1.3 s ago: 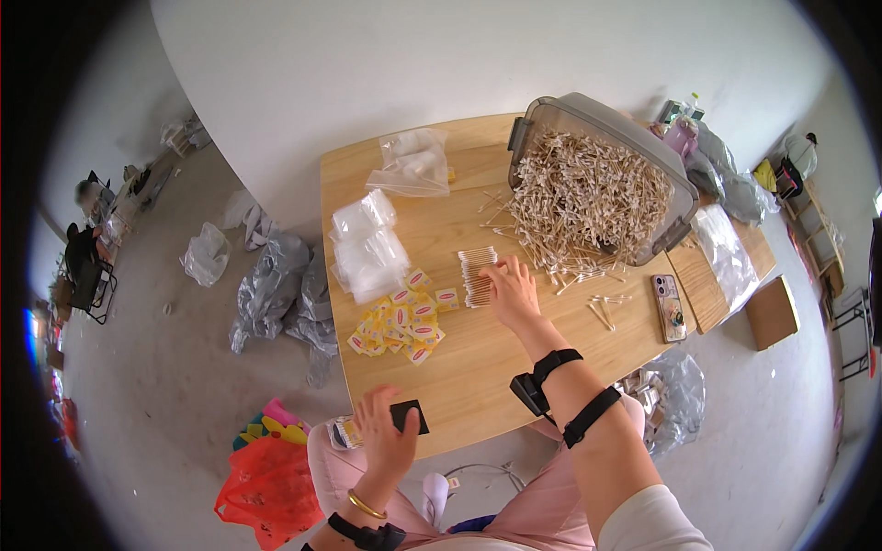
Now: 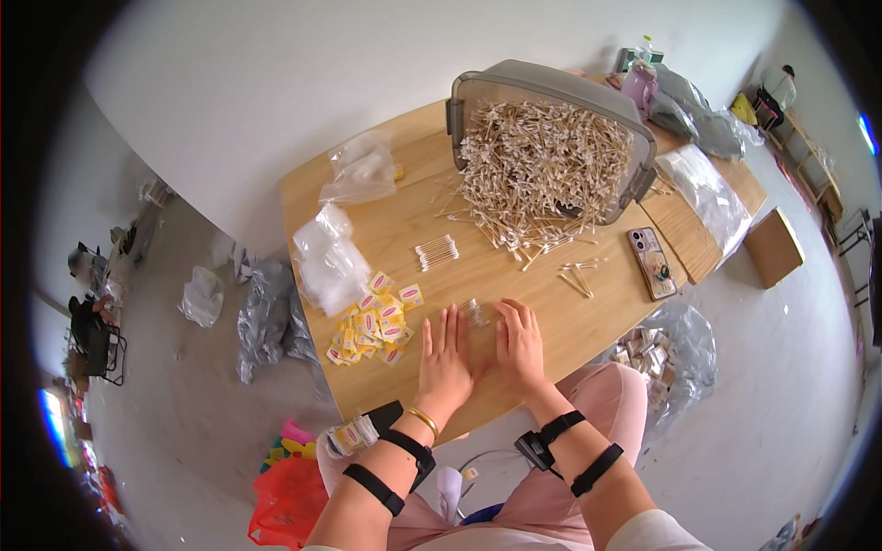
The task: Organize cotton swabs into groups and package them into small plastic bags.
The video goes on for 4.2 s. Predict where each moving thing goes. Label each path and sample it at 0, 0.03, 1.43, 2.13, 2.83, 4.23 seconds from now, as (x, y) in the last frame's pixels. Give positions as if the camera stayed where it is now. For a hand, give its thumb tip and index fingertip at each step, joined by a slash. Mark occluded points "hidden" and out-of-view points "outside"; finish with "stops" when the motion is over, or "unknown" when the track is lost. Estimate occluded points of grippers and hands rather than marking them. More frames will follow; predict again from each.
bunch of cotton swabs: (480, 335) (481, 334) (467, 329) (432, 389) (431, 391) (383, 420)
small plastic bag with yellow label: (351, 437) (351, 437) (351, 437) (351, 437) (351, 437) (367, 426)
left hand: (490, 354)/(457, 309) (490, 354)/(457, 309) (477, 355)/(450, 313) (417, 416)/(400, 387) (437, 413)/(400, 380) (323, 417)/(345, 426)
right hand: (504, 325)/(500, 305) (504, 325)/(501, 305) (457, 350)/(462, 304) (434, 405)/(435, 362) (437, 408)/(434, 364) (390, 442)/(397, 389)

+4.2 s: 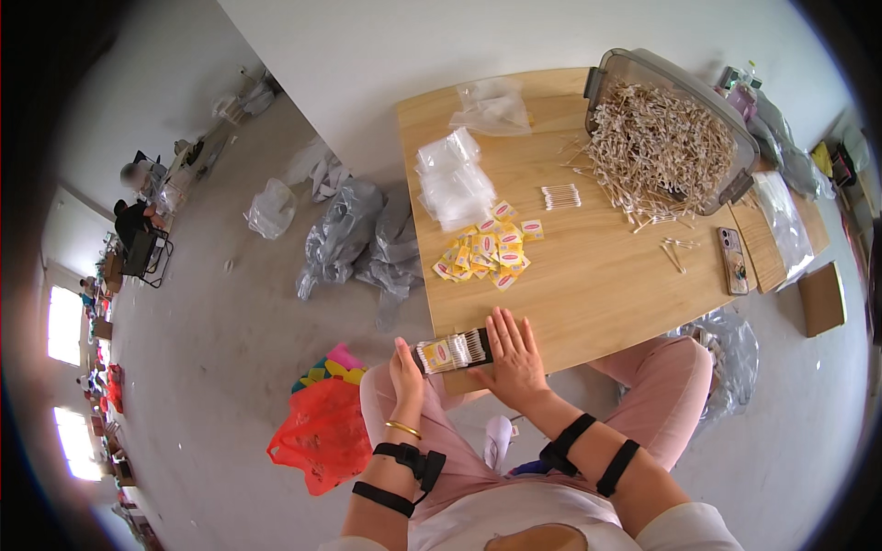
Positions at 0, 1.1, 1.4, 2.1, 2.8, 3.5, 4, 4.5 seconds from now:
bunch of cotton swabs: (463, 349) (442, 355) (434, 356) (425, 357) (440, 357) (524, 348) (547, 348) (526, 335)
small plastic bag with yellow label: (437, 355) (438, 356) (432, 356) (424, 357) (441, 353) (527, 350) (551, 346) (529, 334)
left hand: (396, 336)/(413, 352) (429, 351)/(425, 349) (433, 348)/(430, 347) (427, 349)/(424, 349) (442, 366)/(437, 341) (533, 361)/(524, 336) (525, 334)/(522, 329) (525, 321)/(512, 326)
right hand: (463, 373)/(486, 318) (467, 365)/(460, 335) (461, 359)/(454, 339) (457, 361)/(448, 349) (468, 336)/(471, 329) (544, 351)/(543, 334) (566, 327)/(565, 321) (539, 319)/(553, 324)

